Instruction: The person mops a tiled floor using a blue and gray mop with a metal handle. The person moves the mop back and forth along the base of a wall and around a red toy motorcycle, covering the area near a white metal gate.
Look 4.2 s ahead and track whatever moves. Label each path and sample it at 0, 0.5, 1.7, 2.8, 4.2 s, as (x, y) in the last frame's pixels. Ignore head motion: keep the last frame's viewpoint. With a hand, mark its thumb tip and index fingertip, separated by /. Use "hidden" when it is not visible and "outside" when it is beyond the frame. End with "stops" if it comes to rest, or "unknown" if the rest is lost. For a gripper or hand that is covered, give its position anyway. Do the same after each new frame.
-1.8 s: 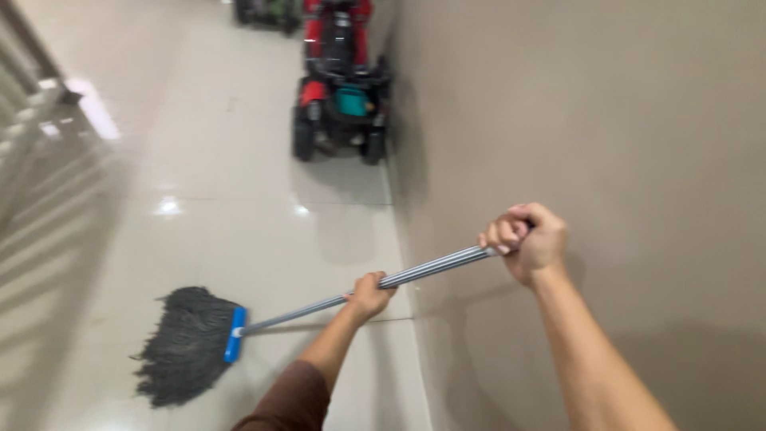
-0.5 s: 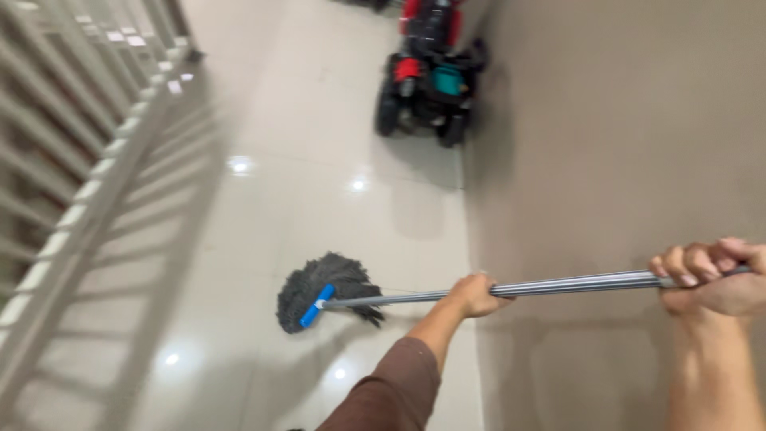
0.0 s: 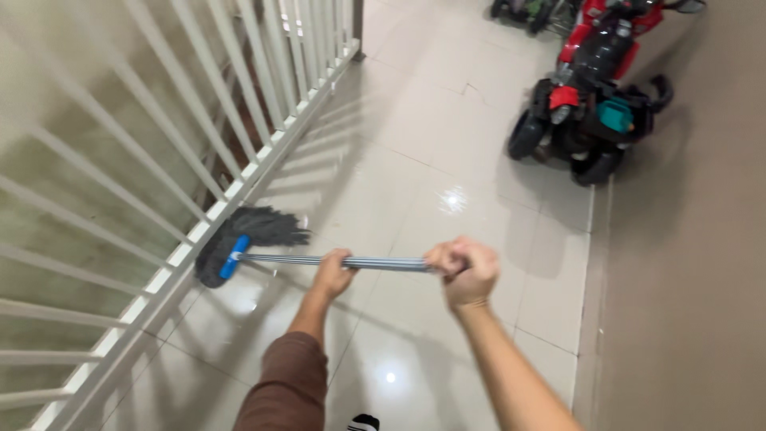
gray and blue string mop with metal handle: (299, 260) (299, 292) outside (253, 338) outside
left hand: (359, 266)/(352, 261) (355, 300)/(350, 294) outside (324, 342)/(317, 332) outside
right hand: (464, 246)/(459, 266) (474, 309)/(477, 334) unknown

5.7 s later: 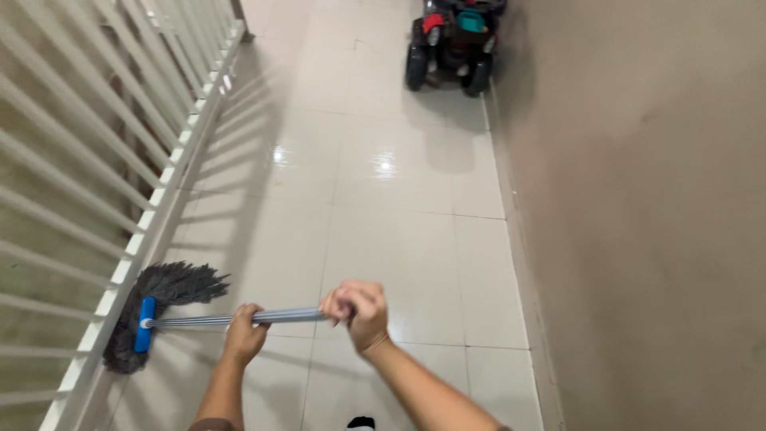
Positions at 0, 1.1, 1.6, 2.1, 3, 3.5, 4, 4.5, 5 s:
gray and blue string mop with metal handle: (203, 321) (548, 279) (631, 255) (607, 207) (578, 145) (637, 235) (713, 301) (648, 228) (586, 144)
left hand: (269, 318)/(263, 313) (583, 306)/(585, 298) (607, 302)/(623, 306) (584, 261)/(598, 260) (553, 219)/(552, 187) (636, 287)/(625, 272) (691, 342)/(673, 336) (645, 279)/(624, 271) (574, 203)/(575, 170)
right hand: (345, 291)/(350, 313) outside outside outside (638, 172)/(631, 188) outside outside outside (647, 168)/(634, 176)

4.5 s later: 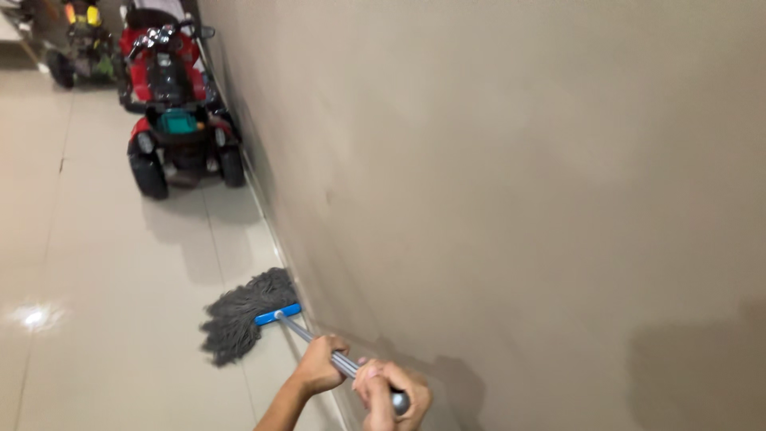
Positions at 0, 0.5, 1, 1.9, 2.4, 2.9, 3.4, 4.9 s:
gray and blue string mop with metal handle: (303, 334) (259, 246) (265, 248) (323, 407) (284, 294) (239, 213) (227, 196) (317, 396)
left hand: (355, 363)/(334, 365) (290, 299)/(282, 263) (293, 324)/(285, 283) outside/(377, 422) (342, 340)/(328, 335) (265, 282)/(251, 248) (242, 310)/(232, 278) (389, 427)/outside
right hand: (379, 371)/(376, 393) (294, 266)/(287, 277) (307, 275)/(301, 286) outside (335, 338)/(337, 358) (259, 237)/(259, 247) (241, 214)/(243, 224) outside

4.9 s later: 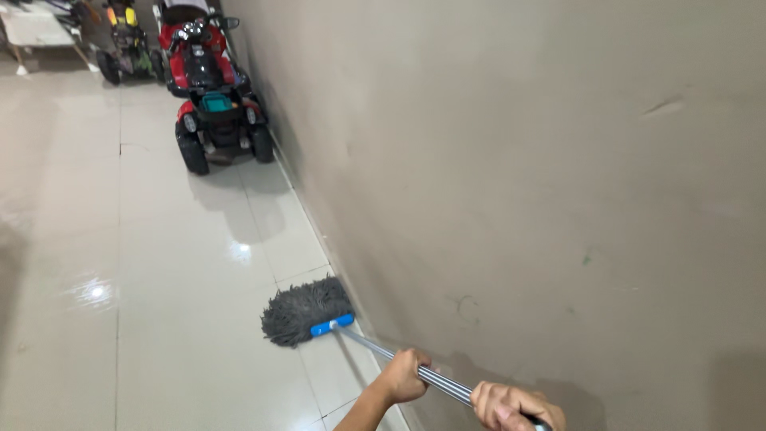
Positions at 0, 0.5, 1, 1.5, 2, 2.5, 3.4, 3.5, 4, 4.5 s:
gray and blue string mop with metal handle: (369, 344) (313, 304) (139, 371) outside outside (280, 391) (330, 366) (298, 360) outside outside
left hand: (431, 378)/(420, 383) (394, 318)/(381, 325) (261, 341)/(252, 347) outside (135, 414)/outside (379, 348)/(368, 353) (435, 351)/(427, 348) (402, 345)/(394, 341) (148, 365)/(140, 370) outside
right hand: (508, 409)/(515, 426) (455, 332)/(459, 339) (306, 318)/(311, 327) outside (155, 352)/(163, 370) (449, 279)/(454, 304) (554, 280)/(564, 308) (504, 273)/(513, 300) (152, 343)/(155, 365) (5, 419)/outside

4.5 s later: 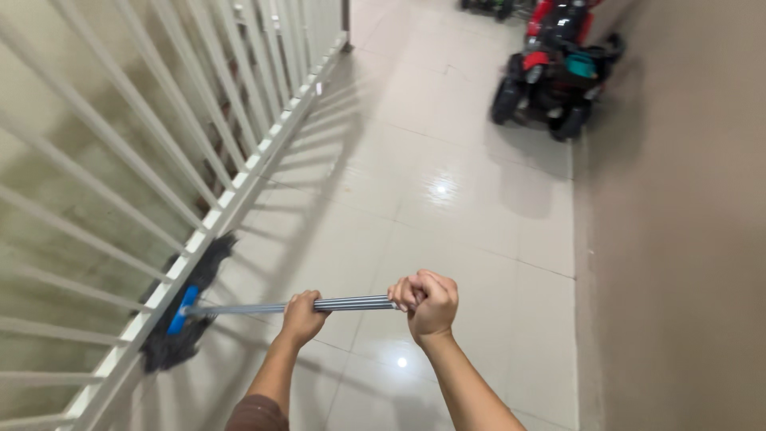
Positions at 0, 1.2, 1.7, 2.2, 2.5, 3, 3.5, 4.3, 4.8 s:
gray and blue string mop with metal handle: (251, 309) outside outside (402, 334) (381, 336) outside outside (542, 389) (289, 331)
left hand: (332, 306)/(320, 310) outside outside (442, 333)/(430, 331) (418, 329)/(410, 328) outside outside outside (342, 349)/(339, 340)
right hand: (417, 278)/(430, 300) outside outside (604, 367)/(599, 393) (565, 383)/(560, 407) outside unknown

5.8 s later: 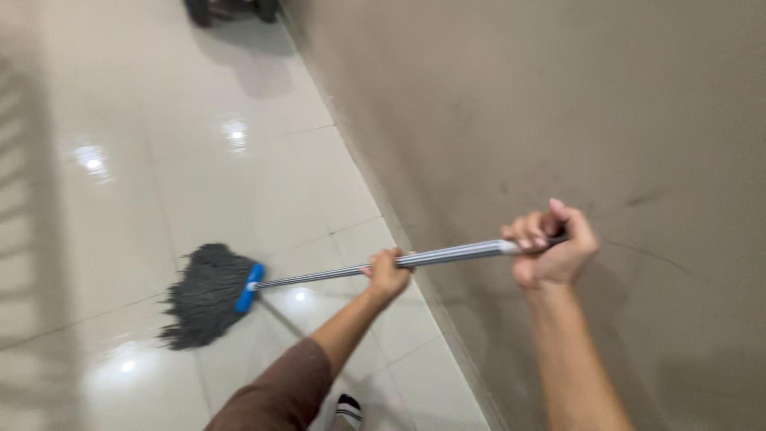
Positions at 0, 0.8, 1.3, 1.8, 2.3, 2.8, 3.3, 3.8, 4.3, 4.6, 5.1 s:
gray and blue string mop with metal handle: (329, 274) (444, 285) (243, 307) outside (73, 382) (333, 293) (500, 295) (407, 300) (115, 347) outside (109, 368)
left hand: (414, 260)/(408, 268) (547, 284)/(534, 284) (343, 269)/(340, 266) (129, 356)/(118, 357) (209, 333)/(202, 336) (422, 269)/(415, 271) (587, 307)/(574, 302) (524, 307)/(505, 304) (239, 298)/(229, 302) (138, 364)/(128, 361) (233, 317)/(227, 320)
right hand: (561, 204)/(558, 232) (735, 238)/(717, 266) (471, 173)/(475, 201) (158, 321)/(168, 349) (267, 276)/(279, 301) (550, 193)/(563, 220) outside (738, 262)/(709, 291) (296, 232)/(302, 257) (157, 331)/(176, 355) (288, 255)/(306, 276)

